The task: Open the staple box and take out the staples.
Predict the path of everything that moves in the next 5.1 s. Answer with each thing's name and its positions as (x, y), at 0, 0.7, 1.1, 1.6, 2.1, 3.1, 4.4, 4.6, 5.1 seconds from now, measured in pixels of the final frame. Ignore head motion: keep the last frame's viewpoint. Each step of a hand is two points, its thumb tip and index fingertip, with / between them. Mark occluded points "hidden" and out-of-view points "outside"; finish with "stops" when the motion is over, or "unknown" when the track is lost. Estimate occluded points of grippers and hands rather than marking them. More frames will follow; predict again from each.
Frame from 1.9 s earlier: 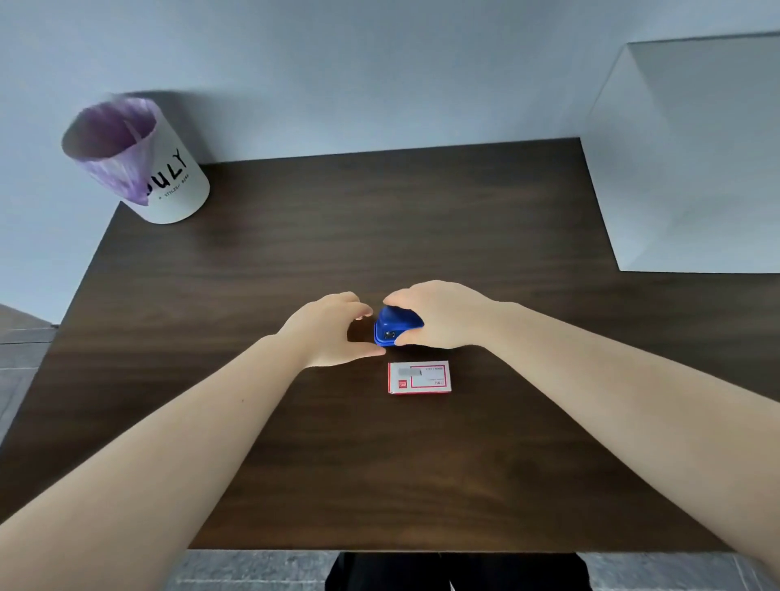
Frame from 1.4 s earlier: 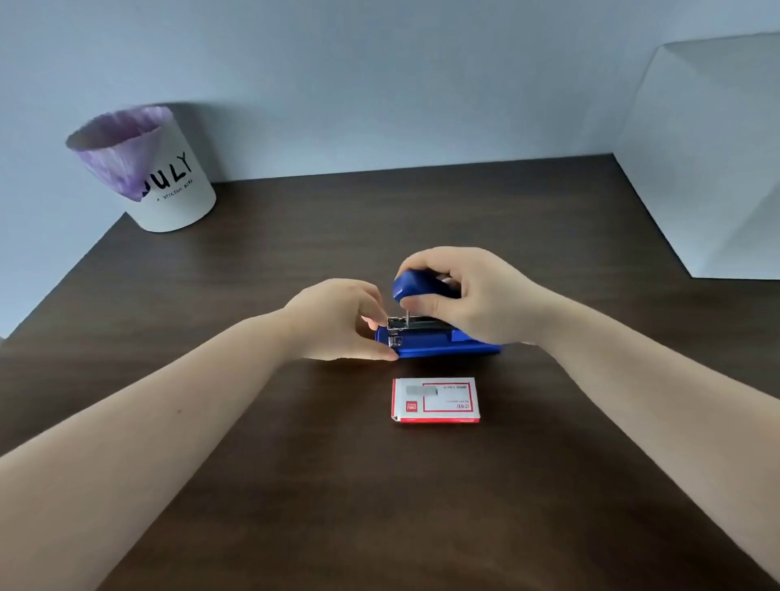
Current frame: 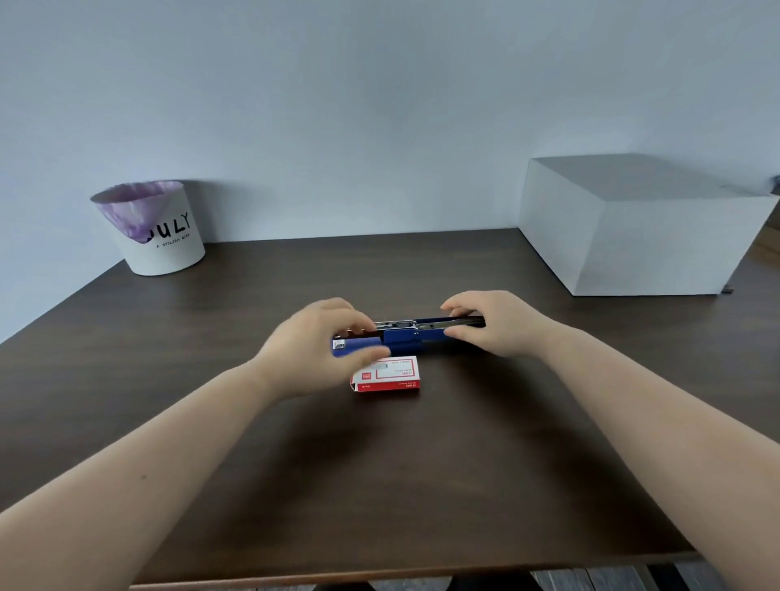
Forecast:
blue stapler: (408, 334) (433, 324) stops
red and white staple box: (386, 374) (388, 351) (379, 340) (378, 345) (400, 316) (372, 324) (387, 348) stops
silver strip of staples: hidden hidden hidden hidden hidden (467, 367) (460, 376) (459, 376) (450, 354)
left hand: (389, 359)/(383, 330) (392, 366)/(390, 328) (379, 355)/(382, 324) (385, 354)/(386, 315) (405, 317)/(409, 279) (359, 339)/(365, 310) (377, 362)/(387, 333) stops
right hand: (447, 330)/(441, 312) (408, 339)/(394, 340) (425, 350)/(405, 323) (414, 344)/(403, 347) (425, 334)/(411, 329) (439, 338)/(421, 342) (419, 343)/(402, 335) (415, 339)/(399, 337) (404, 321)/(396, 348)

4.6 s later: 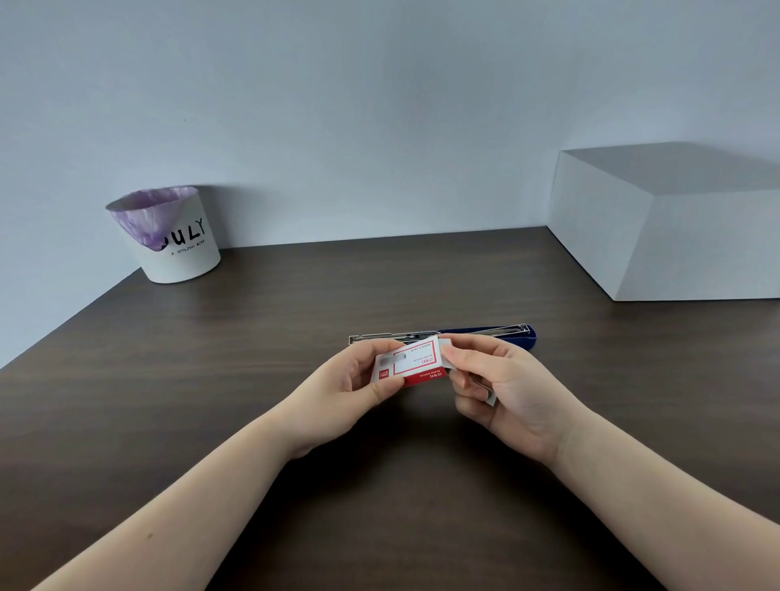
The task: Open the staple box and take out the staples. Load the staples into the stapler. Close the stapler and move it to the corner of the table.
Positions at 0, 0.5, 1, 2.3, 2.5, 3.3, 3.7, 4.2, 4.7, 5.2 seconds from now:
blue stapler: (451, 336) (451, 336) (451, 336) (404, 352) (399, 352) (401, 352) (398, 353) (400, 352) (383, 355) (411, 350)
red and white staple box: (409, 362) (409, 363) (407, 396) stops
silver strip of staples: (491, 397) (480, 371) (471, 349) (423, 321) (411, 326) (395, 334) (392, 336) (393, 337) (366, 337) hidden
left hand: (401, 380)/(411, 348) (399, 385)/(407, 353) (406, 421)/(408, 371) (359, 364)/(357, 331) (364, 367)/(366, 343) (366, 367)/(367, 343) (366, 367)/(366, 345) (366, 366)/(366, 344) stops
right hand: (441, 355)/(423, 352) (429, 336)/(420, 364) (467, 371)/(441, 345) (412, 330)/(395, 316) (405, 339)/(389, 323) (403, 338)/(395, 327) (401, 345)/(392, 333) (417, 335)/(414, 348) (384, 340)/(371, 345) (446, 363)/(453, 347)

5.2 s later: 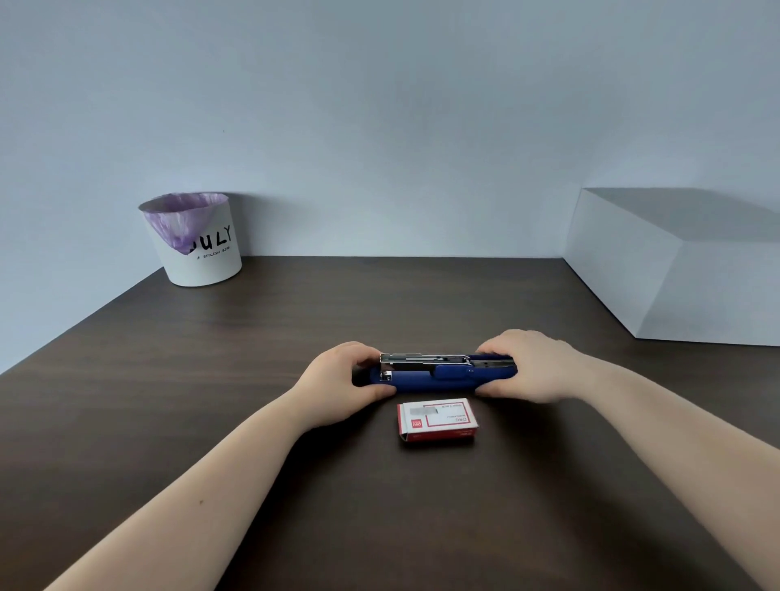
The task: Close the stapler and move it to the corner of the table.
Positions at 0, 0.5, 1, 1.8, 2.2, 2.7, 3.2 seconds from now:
blue stapler: (441, 373) (432, 371) (419, 367) (438, 335) (522, 286) (553, 259) (555, 248)
left hand: (393, 387)/(388, 363) (388, 385)/(383, 367) (390, 386)/(381, 359) (389, 322)/(382, 331) (465, 293)/(454, 302) (500, 276)/(492, 282) (502, 278)/(492, 283)
right hand: (476, 388)/(482, 372) (481, 349)/(473, 317) (416, 341)/(398, 319) (447, 338)/(462, 331) (529, 290)/(548, 289) (556, 258)/(561, 249) (569, 254)/(568, 249)

